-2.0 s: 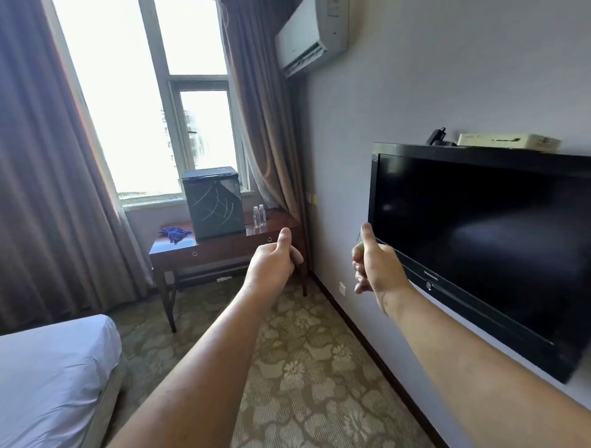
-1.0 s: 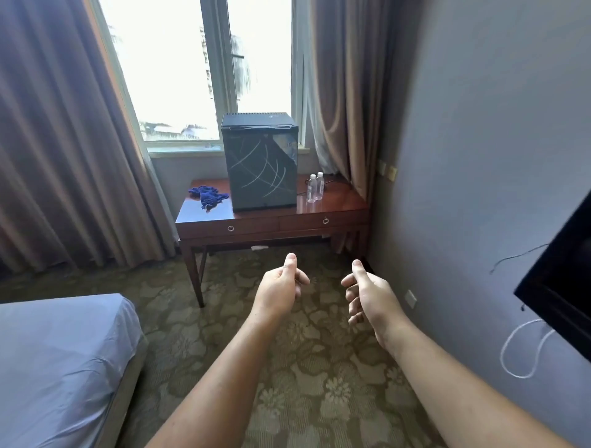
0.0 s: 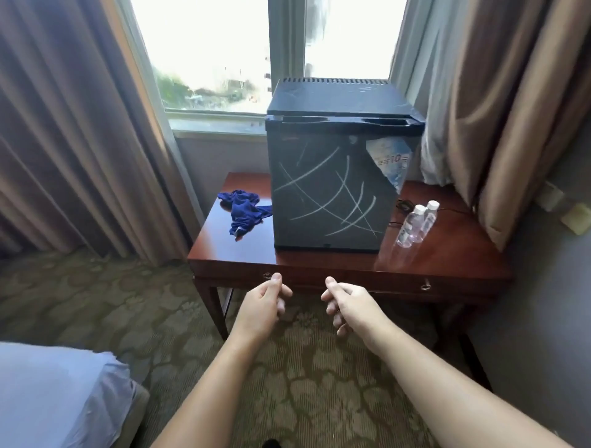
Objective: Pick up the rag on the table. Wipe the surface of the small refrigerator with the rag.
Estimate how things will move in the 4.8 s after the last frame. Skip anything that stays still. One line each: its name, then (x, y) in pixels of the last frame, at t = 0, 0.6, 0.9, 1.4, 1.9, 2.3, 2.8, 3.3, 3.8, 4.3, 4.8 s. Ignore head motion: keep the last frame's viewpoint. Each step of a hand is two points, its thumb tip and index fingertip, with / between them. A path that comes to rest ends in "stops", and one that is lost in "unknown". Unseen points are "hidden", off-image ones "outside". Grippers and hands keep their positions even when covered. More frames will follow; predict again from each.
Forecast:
blue rag: (245, 212) (245, 212) (245, 212) (248, 210) (248, 227) (238, 180) (221, 72) (298, 81) (296, 106) (295, 93) (304, 96)
left hand: (278, 275)/(291, 299) (237, 203)/(234, 205) (235, 190)/(229, 185) (241, 197)/(243, 186) (236, 216)/(243, 212) (229, 168)/(233, 164) (211, 70)/(214, 60) (280, 80)/(288, 66) (277, 98)/(288, 87) (281, 86)/(289, 76) (298, 81)/(303, 77)
right hand: (328, 278)/(321, 300) (248, 216)/(248, 222) (240, 208)/(247, 210) (245, 207)/(261, 213) (242, 206)/(249, 215) (226, 186)/(251, 176) (218, 98)/(235, 69) (300, 88)/(312, 44) (284, 102)/(294, 83) (285, 82)/(294, 74) (298, 86)/(307, 80)

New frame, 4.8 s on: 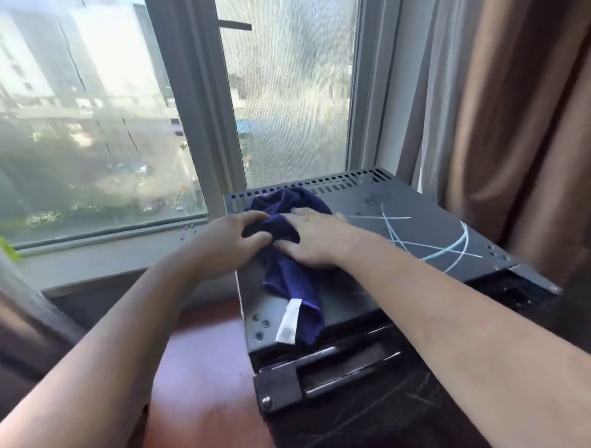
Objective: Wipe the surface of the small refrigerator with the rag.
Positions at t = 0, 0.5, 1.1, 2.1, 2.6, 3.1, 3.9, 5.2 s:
blue rag: (286, 249) (415, 277) (417, 232) (382, 194) (358, 227) (392, 211) (271, 203) (429, 208)
left hand: (275, 237)/(274, 216) (451, 309)/(410, 241) (424, 236)/(410, 206) (400, 211)/(374, 166) (370, 254)/(363, 216) (400, 227)/(386, 192) (254, 214)/(250, 186) (430, 220)/(421, 188)
right hand: (273, 238)/(278, 212) (427, 283)/(407, 243) (418, 226)/(406, 205) (380, 201)/(366, 179) (370, 242)/(342, 220) (409, 220)/(381, 196) (270, 210)/(263, 188) (440, 217)/(424, 193)

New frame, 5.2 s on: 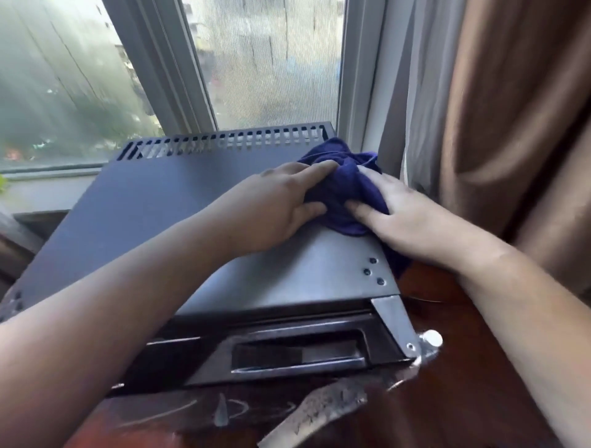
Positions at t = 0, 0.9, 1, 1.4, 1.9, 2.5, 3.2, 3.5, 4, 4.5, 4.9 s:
blue rag: (342, 187) (267, 300) (202, 312) (29, 329) outside outside outside outside (268, 441) (354, 433) (307, 440)
left hand: (322, 204)/(330, 156) (221, 331)/(253, 264) (160, 342)/(189, 274) outside/(5, 305) outside outside/(146, 447) outside/(36, 438) outside outside/(227, 430) outside/(324, 419) (250, 430)/(255, 434)
right hand: (345, 202)/(345, 163) (229, 354)/(279, 248) (169, 358)/(224, 254) (6, 377)/(68, 282) outside/(7, 400) outside outside/(160, 436) outside/(145, 437) (272, 445)/(296, 417) (359, 447)/(359, 428) (294, 443)/(308, 415)

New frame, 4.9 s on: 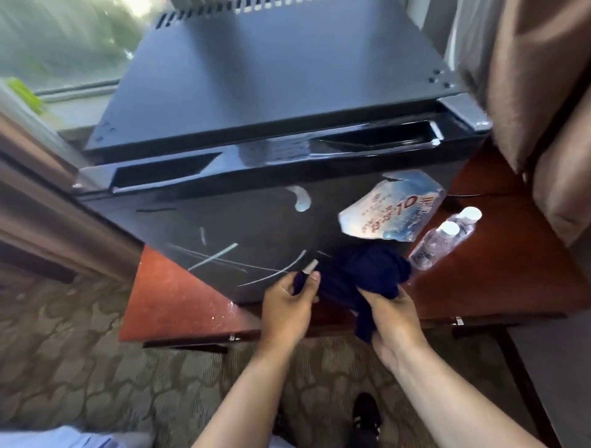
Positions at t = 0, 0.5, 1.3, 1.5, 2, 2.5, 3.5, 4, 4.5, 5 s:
blue rag: (358, 279) (203, 267) (239, 288) (238, 295) (239, 285) (250, 309) (383, 285) (234, 285) (272, 297) (368, 297)
left hand: (309, 272)/(313, 274) (140, 285)/(120, 256) (225, 305)/(232, 289) (219, 295)/(244, 289) (224, 289)/(224, 276) (243, 305)/(240, 303) (367, 286)/(367, 280) (221, 288)/(233, 284) (255, 298)/(260, 296) (346, 292)/(345, 291)
right hand: (347, 282)/(357, 266) (196, 262)/(204, 261) (217, 298)/(226, 289) (238, 321)/(238, 306) (249, 284)/(264, 275) (254, 302)/(264, 298) (394, 284)/(389, 273) (239, 293)/(236, 279) (298, 302)/(288, 285) (391, 305)/(381, 292)

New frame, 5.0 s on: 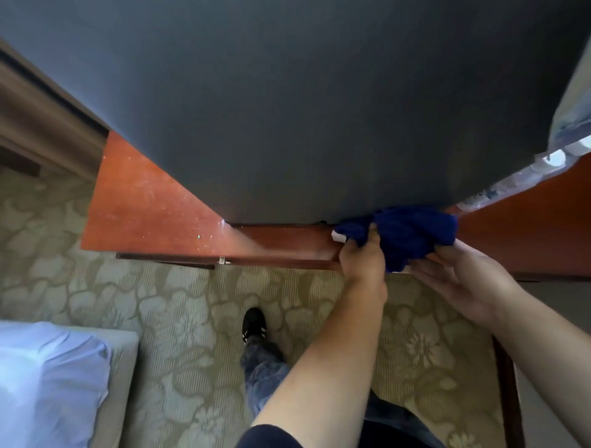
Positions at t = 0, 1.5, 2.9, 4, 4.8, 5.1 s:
blue rag: (402, 234) (408, 234) (177, 190) (175, 186) (189, 161) (135, 93)
left hand: (373, 224)/(371, 224) (385, 231)/(386, 228) (153, 169)/(160, 161) (160, 172)/(190, 140) (182, 148)/(196, 142) (147, 78)/(151, 74)
right hand: (432, 247)/(419, 231) (427, 237)/(425, 221) (201, 194)/(206, 180) (165, 220)/(204, 252) (188, 180)/(209, 187) (136, 119)/(140, 113)

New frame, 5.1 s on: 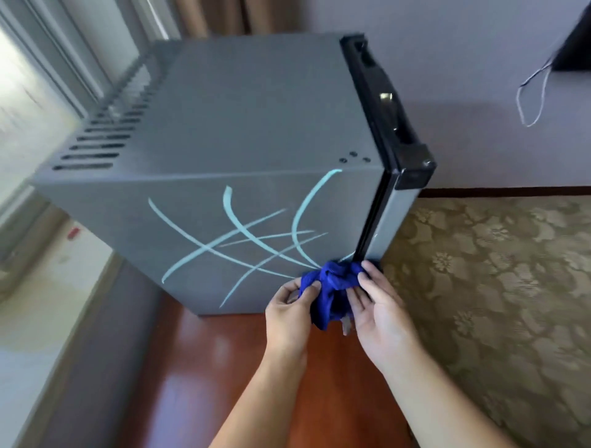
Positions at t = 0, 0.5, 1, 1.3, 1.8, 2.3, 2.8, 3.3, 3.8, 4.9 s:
blue rag: (331, 288) (372, 197) (358, 218) (336, 195) (224, 204) (289, 215) (329, 205) (146, 221) (114, 241) (220, 258)
left hand: (316, 285)/(313, 283) (340, 212)/(330, 191) (328, 233)/(327, 200) (302, 203)/(294, 173) (193, 230)/(189, 210) (257, 224)/(250, 201) (319, 199)/(317, 156) (96, 229)/(79, 203) (86, 256)/(74, 231) (172, 261)/(169, 249)
right hand: (356, 274)/(360, 260) (403, 197)/(420, 135) (372, 239)/(384, 180) (343, 220)/(352, 150) (236, 229)/(225, 155) (327, 226)/(322, 177) (347, 255)/(361, 224) (191, 228)/(175, 200) (151, 245)/(138, 229) (247, 249)/(234, 231)

